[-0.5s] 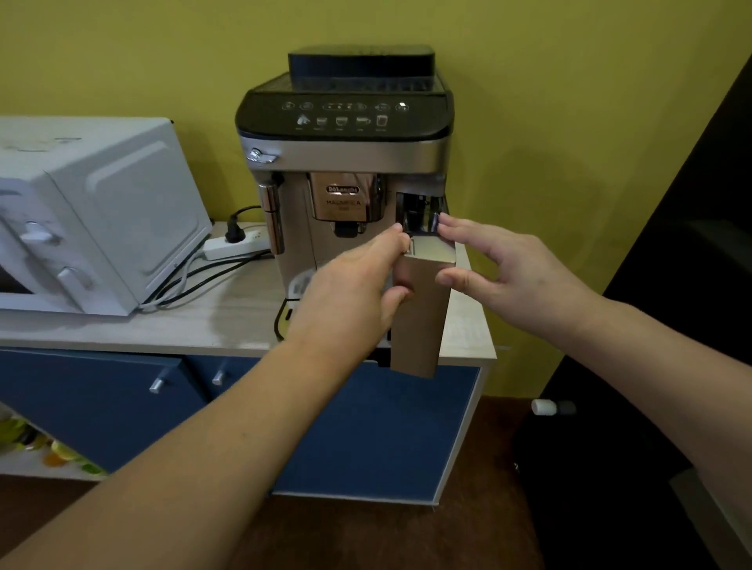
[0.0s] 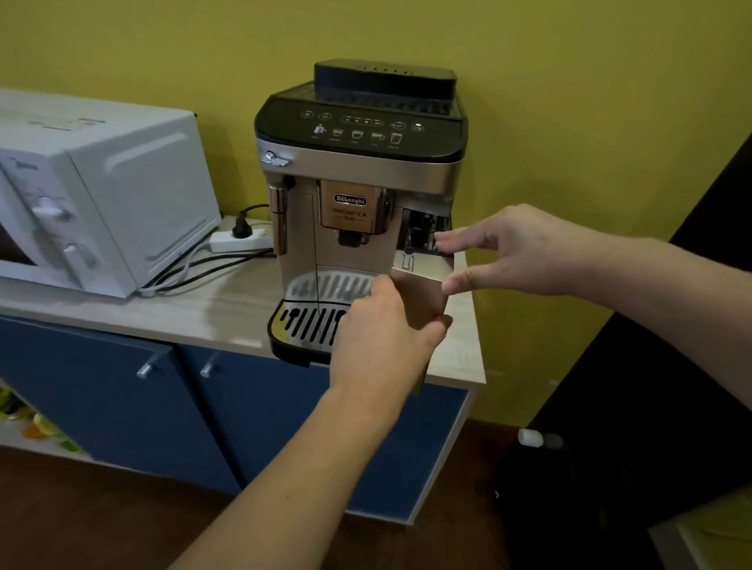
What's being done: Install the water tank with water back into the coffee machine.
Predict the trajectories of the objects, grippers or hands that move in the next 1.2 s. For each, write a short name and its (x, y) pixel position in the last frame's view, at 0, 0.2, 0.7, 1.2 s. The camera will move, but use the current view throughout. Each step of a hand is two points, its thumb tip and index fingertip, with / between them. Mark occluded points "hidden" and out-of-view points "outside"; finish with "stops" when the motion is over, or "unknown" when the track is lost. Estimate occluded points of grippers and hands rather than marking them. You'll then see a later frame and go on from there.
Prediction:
silver-fronted water tank: (421, 313) (419, 285) (425, 271) (419, 263)
left hand: (444, 311)/(397, 278) (443, 290)/(400, 266) (439, 294)/(400, 227) (422, 294)/(414, 237)
right hand: (436, 288)/(428, 241) (431, 266)/(434, 233) (430, 242)/(462, 204) (435, 216)/(435, 210)

